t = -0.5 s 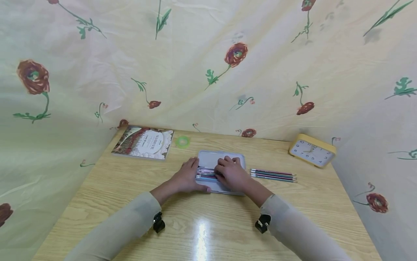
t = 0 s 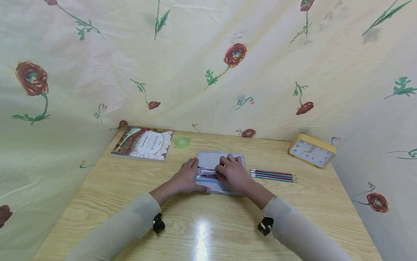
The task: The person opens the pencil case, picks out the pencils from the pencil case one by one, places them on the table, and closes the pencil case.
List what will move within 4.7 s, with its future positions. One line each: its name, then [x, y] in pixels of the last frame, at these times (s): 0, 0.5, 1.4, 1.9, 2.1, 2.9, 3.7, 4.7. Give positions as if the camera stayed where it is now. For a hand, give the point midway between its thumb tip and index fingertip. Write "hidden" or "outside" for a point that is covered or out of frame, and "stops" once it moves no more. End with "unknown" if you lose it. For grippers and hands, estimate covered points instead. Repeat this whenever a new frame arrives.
dark green striped pencil: [220, 175] [223, 170] [266, 175] [273, 180] stops
right hand: [223, 174] [234, 172] [270, 178] [277, 182] [278, 182] [278, 182] [246, 180] [232, 183]

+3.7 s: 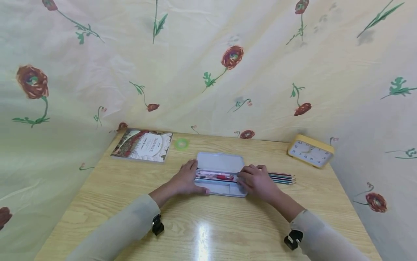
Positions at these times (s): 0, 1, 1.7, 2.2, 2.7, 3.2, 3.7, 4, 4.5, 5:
light blue striped pencil: [218, 181] [218, 181] [218, 180] [218, 180] [222, 178] [242, 176] [262, 177] [269, 180] [272, 183] [274, 184]
right hand: [245, 181] [231, 183] [218, 182] [218, 183] [229, 179] [248, 177] [263, 179] [270, 181] [276, 184] [277, 186]

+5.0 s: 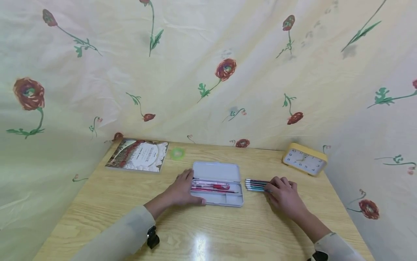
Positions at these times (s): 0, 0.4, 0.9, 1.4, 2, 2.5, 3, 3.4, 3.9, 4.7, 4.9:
red striped pencil: [215, 191] [215, 191] [215, 191] [215, 191] [215, 191] [215, 191] [215, 190] [214, 188] [215, 186] [219, 181] [225, 181]
right hand: [272, 193] [271, 192] [271, 192] [260, 188] [237, 190] [235, 191] [234, 191] [225, 189] [213, 187] [224, 182] [229, 182]

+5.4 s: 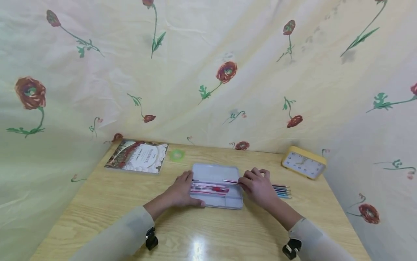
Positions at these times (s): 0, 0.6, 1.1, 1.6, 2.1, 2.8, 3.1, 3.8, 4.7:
red striped pencil: [246, 183] [268, 190] [270, 195] stops
right hand: [247, 184] [268, 190] [272, 195] [272, 196] [272, 195] [248, 192] [237, 195] [231, 197] [232, 166]

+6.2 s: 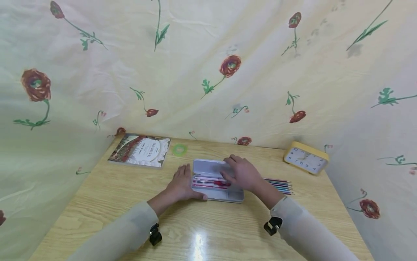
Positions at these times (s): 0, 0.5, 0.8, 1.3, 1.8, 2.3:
left hand: [204, 180] [204, 179] [206, 178] [216, 178] stops
right hand: [230, 167] [224, 175] [221, 180] [220, 187] stops

